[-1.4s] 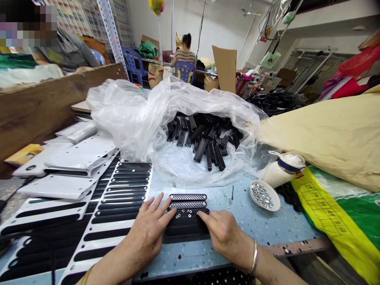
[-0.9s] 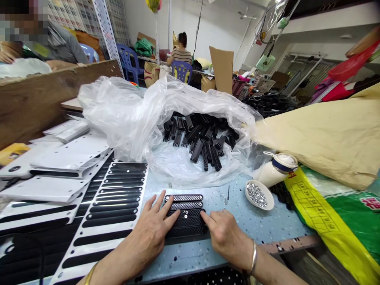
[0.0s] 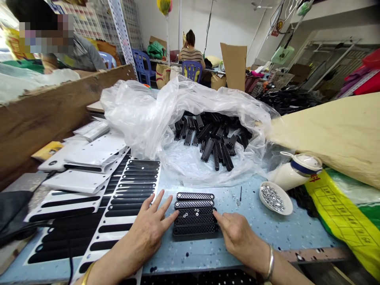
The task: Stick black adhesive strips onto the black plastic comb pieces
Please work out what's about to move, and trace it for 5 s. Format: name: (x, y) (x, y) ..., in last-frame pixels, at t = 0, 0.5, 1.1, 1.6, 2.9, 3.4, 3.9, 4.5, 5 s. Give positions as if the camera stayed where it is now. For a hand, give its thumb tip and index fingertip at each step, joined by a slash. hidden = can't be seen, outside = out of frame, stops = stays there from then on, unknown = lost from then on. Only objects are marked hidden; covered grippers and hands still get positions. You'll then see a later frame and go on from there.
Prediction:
left hand: (168, 229)/(178, 213) (175, 227)/(180, 216) (178, 234)/(193, 221) (169, 234)/(187, 219) (160, 242)/(183, 224) (160, 243)/(184, 225) (155, 240)/(178, 223) (152, 237)/(179, 222) (154, 234)/(179, 220)
right hand: (224, 223)/(212, 213) (223, 223)/(211, 214) (203, 221)/(201, 227) (212, 231)/(198, 217) (228, 236)/(214, 219) (230, 237)/(214, 221) (232, 239)/(213, 221) (218, 219)/(219, 233) (219, 220)/(217, 222)

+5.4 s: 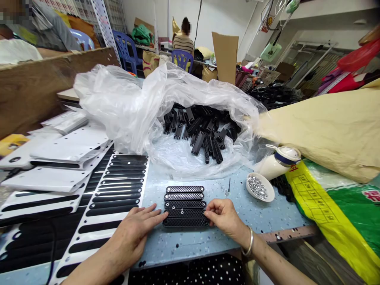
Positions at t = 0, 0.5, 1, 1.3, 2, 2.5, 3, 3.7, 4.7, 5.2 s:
left hand: (144, 229)/(169, 215) (142, 225)/(168, 214) (150, 239)/(167, 216) (164, 213)/(172, 210) (171, 226)/(177, 224) (161, 239)/(177, 225) (162, 237)/(178, 225) (159, 241)/(177, 226) (159, 235)/(167, 233) unknown
right hand: (204, 212)/(206, 216) (205, 213)/(207, 217) (206, 212)/(206, 216) (200, 210)/(194, 209) (197, 224)/(192, 223) (206, 236)/(193, 224) (224, 237)/(206, 221) (219, 241)/(206, 218) (197, 218)/(195, 225) (238, 195)/(235, 198)

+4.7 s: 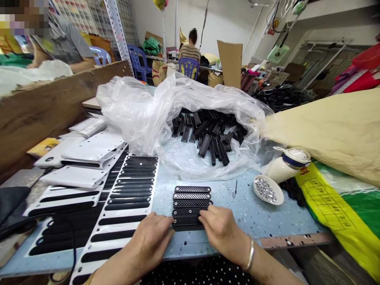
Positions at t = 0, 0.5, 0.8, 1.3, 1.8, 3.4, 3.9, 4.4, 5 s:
black plastic comb piece: (190, 222) (190, 222) (190, 222) (190, 222) (190, 222) (190, 222) (190, 222) (190, 222) (194, 228)
black adhesive strip: (103, 256) (103, 256) (103, 256) (102, 280) (116, 277) (173, 282) (212, 234) (219, 220) (204, 227)
long white backing sheet with black strips: (128, 202) (128, 202) (129, 214) (136, 219) (140, 219) (140, 207) stops
right hand: (204, 216)/(202, 223) (244, 195)/(241, 198) unknown

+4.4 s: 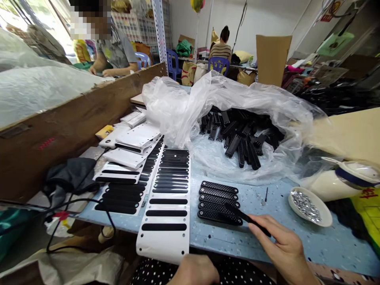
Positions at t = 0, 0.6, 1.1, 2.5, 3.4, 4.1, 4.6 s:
black adhesive strip: (248, 219) (231, 222) (217, 219) (216, 218) (216, 218) (223, 217) (222, 221)
right hand: (251, 225)/(246, 219) (242, 228)/(235, 220) (232, 226)/(224, 220) (226, 225)/(220, 219) (228, 226)/(222, 219) (249, 222)/(243, 220) (168, 242)/(158, 234)

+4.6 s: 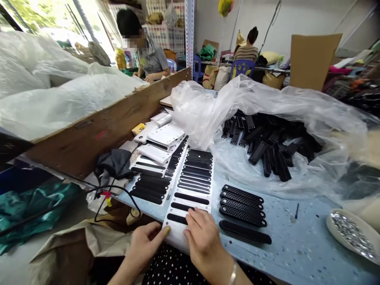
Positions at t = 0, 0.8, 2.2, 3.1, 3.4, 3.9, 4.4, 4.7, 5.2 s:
black plastic comb piece: (242, 217) (242, 217) (242, 217) (242, 217) (242, 217) (241, 207) (241, 212) stops
black adhesive strip: (178, 219) (180, 221) (212, 225) (255, 222) (251, 219) (259, 212) (247, 215) (241, 213) (240, 212)
left hand: (169, 229)/(164, 239) (177, 229)/(180, 232) (210, 224)/(207, 230) (224, 205)/(222, 200) (219, 206)/(222, 203) (223, 201)/(224, 201) (221, 207)/(226, 204) (222, 207)/(227, 206) (222, 206)/(229, 206)
right hand: (193, 235)/(184, 225) (178, 217)/(173, 223) (207, 232)/(207, 204) (269, 233)/(266, 226) (270, 231)/(267, 225) (271, 218)/(268, 214) (261, 219)/(258, 214) (257, 218)/(253, 212) (256, 217)/(251, 212)

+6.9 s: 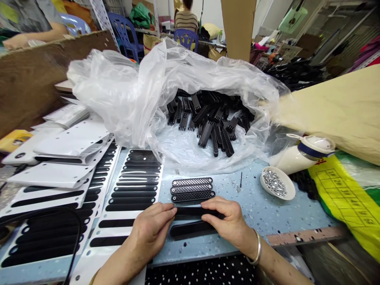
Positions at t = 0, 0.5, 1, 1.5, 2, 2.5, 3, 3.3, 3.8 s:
black adhesive strip: (109, 241) (109, 241) (109, 241) (109, 241) (109, 241) (97, 276) (183, 219) (182, 222) (210, 193)
long white backing sheet with black strips: (128, 204) (128, 204) (128, 204) (128, 204) (119, 231) (100, 257) (115, 218) stops
left hand: (170, 215)/(181, 212) (171, 214)/(180, 211) (171, 214)/(181, 212) (160, 222)/(168, 208) outside outside (77, 277)/(62, 253) (168, 221)/(165, 229) (167, 200)/(167, 199)
right hand: (203, 214)/(199, 207) (205, 217)/(200, 208) (206, 217)/(199, 208) (229, 216)/(223, 217) outside outside (168, 229)/(164, 218) (183, 232)/(177, 221) (218, 198)/(213, 194)

